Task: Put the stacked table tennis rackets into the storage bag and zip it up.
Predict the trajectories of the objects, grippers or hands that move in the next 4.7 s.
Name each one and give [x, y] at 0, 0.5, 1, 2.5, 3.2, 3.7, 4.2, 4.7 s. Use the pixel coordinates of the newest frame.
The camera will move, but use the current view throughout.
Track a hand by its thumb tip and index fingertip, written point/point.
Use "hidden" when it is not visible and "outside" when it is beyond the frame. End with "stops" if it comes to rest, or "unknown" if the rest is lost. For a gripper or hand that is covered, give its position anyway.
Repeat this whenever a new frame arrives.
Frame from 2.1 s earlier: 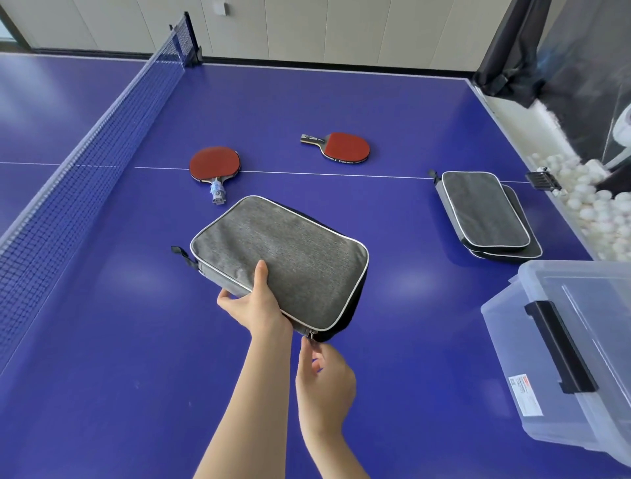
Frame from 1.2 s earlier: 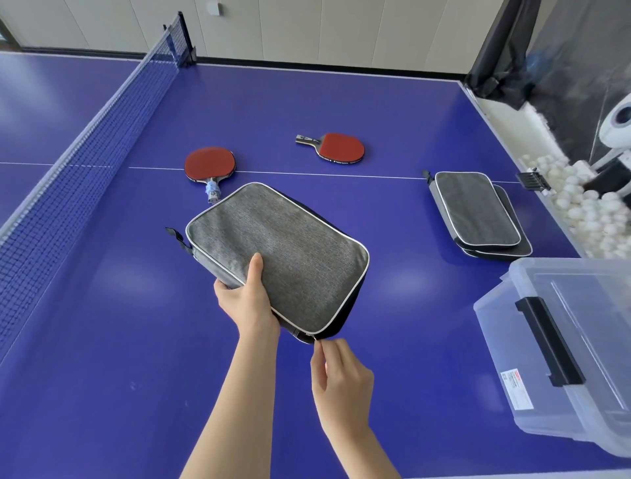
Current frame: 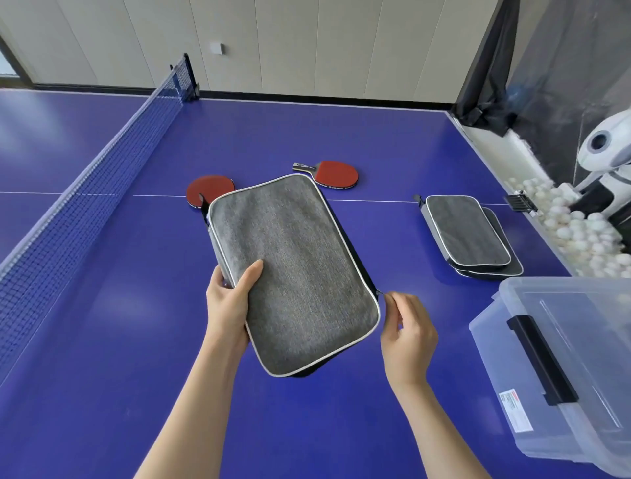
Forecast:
gray zippered racket bag with white piping: [293, 274] [310, 283] [309, 305] [305, 345] [287, 297] [240, 330] [95, 377] [40, 411]
left hand: [261, 263]/[250, 260] [278, 266]/[269, 251] [283, 282]/[281, 250] [305, 316]/[322, 280] [270, 282]/[265, 256] [223, 303]/[218, 293] [87, 347]/[80, 340] [33, 383]/[25, 374]
right hand: [393, 297]/[389, 299] [397, 270]/[389, 272] [410, 248]/[401, 249] [368, 225]/[366, 224] [339, 268]/[334, 268] [284, 292]/[291, 292] [149, 339]/[169, 335] [94, 395]/[115, 386]

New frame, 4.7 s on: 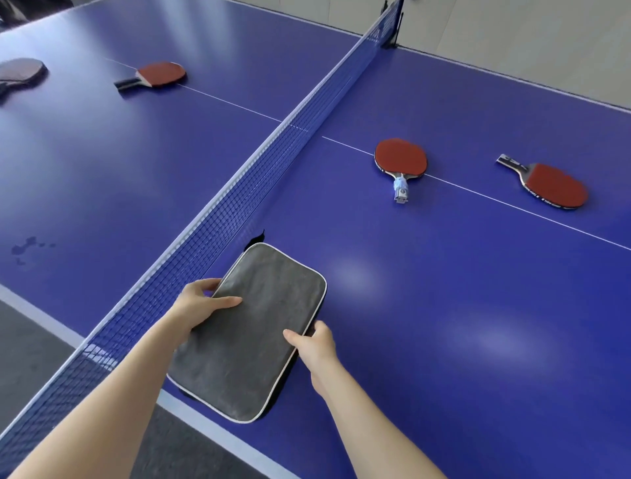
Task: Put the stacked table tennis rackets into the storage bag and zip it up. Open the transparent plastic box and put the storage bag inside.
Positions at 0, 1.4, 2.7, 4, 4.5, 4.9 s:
gray zippered racket bag with white piping: [250, 331] [307, 311] stops
left hand: [242, 298]/[232, 283] [353, 340]/[346, 296] outside outside outside outside
right hand: [283, 333]/[295, 330] [413, 375]/[427, 341] outside outside outside outside

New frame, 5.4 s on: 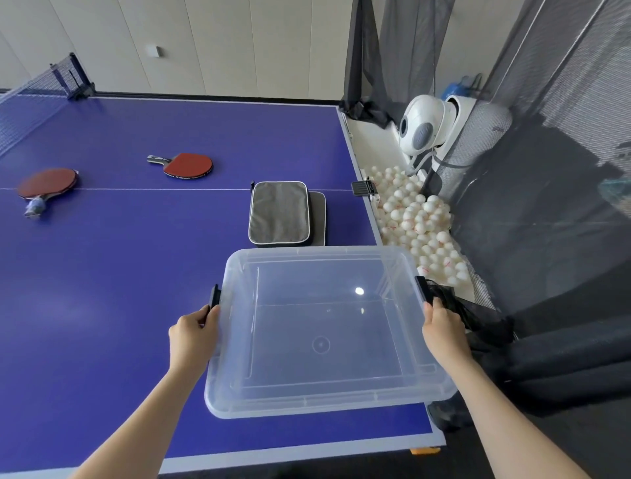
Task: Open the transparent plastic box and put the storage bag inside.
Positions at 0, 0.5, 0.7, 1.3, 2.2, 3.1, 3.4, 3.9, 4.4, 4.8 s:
transparent plastic box lid: [323, 328] [323, 328] [323, 328] [325, 328] [308, 272] [120, 208] [118, 202] [151, 215] [172, 226] [172, 230]
left hand: [214, 308]/[218, 323] [212, 310]/[224, 321] [211, 311]/[224, 323] [240, 320]/[223, 310] [192, 268]/[196, 259] [5, 205]/[9, 206] [21, 194]/[19, 195] [78, 216]/[81, 220] [101, 226]/[104, 228] [100, 230]/[104, 234]
right hand: [430, 302]/[433, 304] [440, 309]/[437, 312] [442, 314]/[436, 316] [417, 311]/[425, 303] [411, 255]/[420, 262] [224, 194]/[227, 199] [210, 194]/[220, 196] [222, 209]/[221, 214] [236, 224]/[242, 226] [232, 225]/[240, 226]

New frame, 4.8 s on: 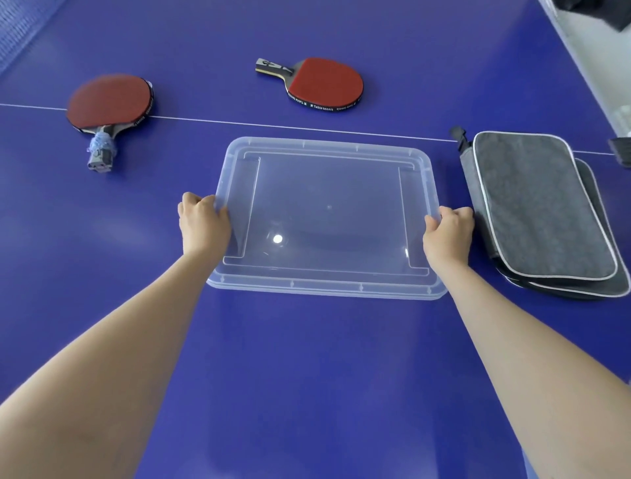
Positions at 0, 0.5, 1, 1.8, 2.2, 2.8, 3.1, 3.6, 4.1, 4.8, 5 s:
left hand: [214, 208]/[217, 211] [235, 242]/[215, 221] [237, 343]/[219, 284] outside outside outside outside outside outside unknown
right hand: [432, 216]/[439, 216] [412, 235]/[424, 212] [393, 317]/[398, 269] [66, 435]/[109, 349] outside outside outside outside outside unknown

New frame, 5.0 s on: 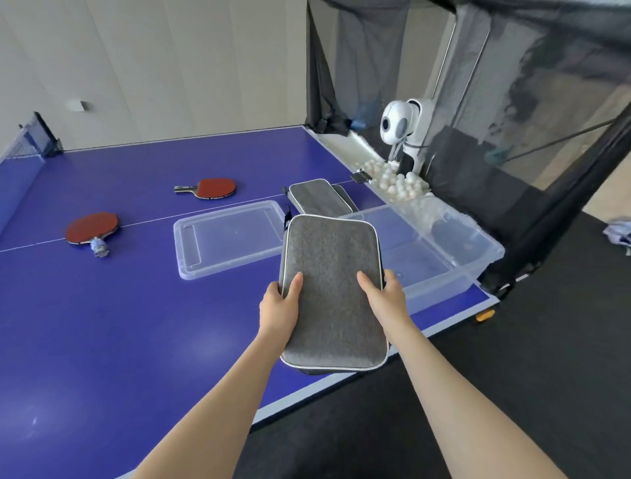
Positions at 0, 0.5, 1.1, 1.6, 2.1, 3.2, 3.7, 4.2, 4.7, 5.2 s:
gray zippered racket bag with white piping: [333, 292] [405, 234] [437, 197] [455, 191] [461, 192] [436, 210] [426, 230] [421, 238] [427, 236] [438, 229]
left hand: [297, 274]/[291, 296] [370, 220]/[363, 238] [399, 198]/[394, 212] [403, 212]/[398, 227] [400, 199]/[372, 204] [377, 232]/[377, 242] [379, 261]/[364, 268] [379, 269]/[363, 276] [381, 270]/[364, 278] [386, 268]/[357, 268]
right hand: [361, 270]/[366, 271] [424, 223]/[428, 225] [439, 191]/[440, 198] [428, 188]/[424, 191] [416, 202]/[407, 193] [426, 222]/[425, 226] [419, 243]/[425, 243] [415, 253]/[423, 255] [417, 254]/[426, 249] [423, 254]/[427, 242]

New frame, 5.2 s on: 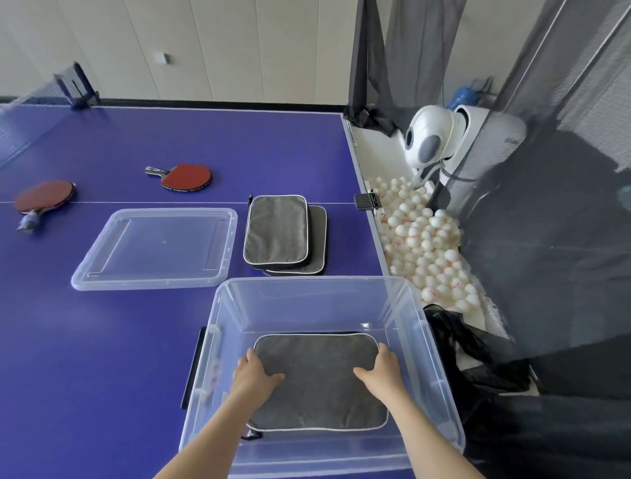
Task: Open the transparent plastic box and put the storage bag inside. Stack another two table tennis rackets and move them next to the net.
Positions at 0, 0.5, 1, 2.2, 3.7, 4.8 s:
left hand: [282, 371]/[251, 351] [279, 318]/[268, 296] [256, 267]/[243, 252] outside [12, 223]/outside [32, 221]/[25, 217]
right hand: [355, 366]/[379, 344] [347, 316]/[356, 292] [336, 264]/[343, 244] outside [59, 235]/[81, 222] [127, 176]/[140, 167]

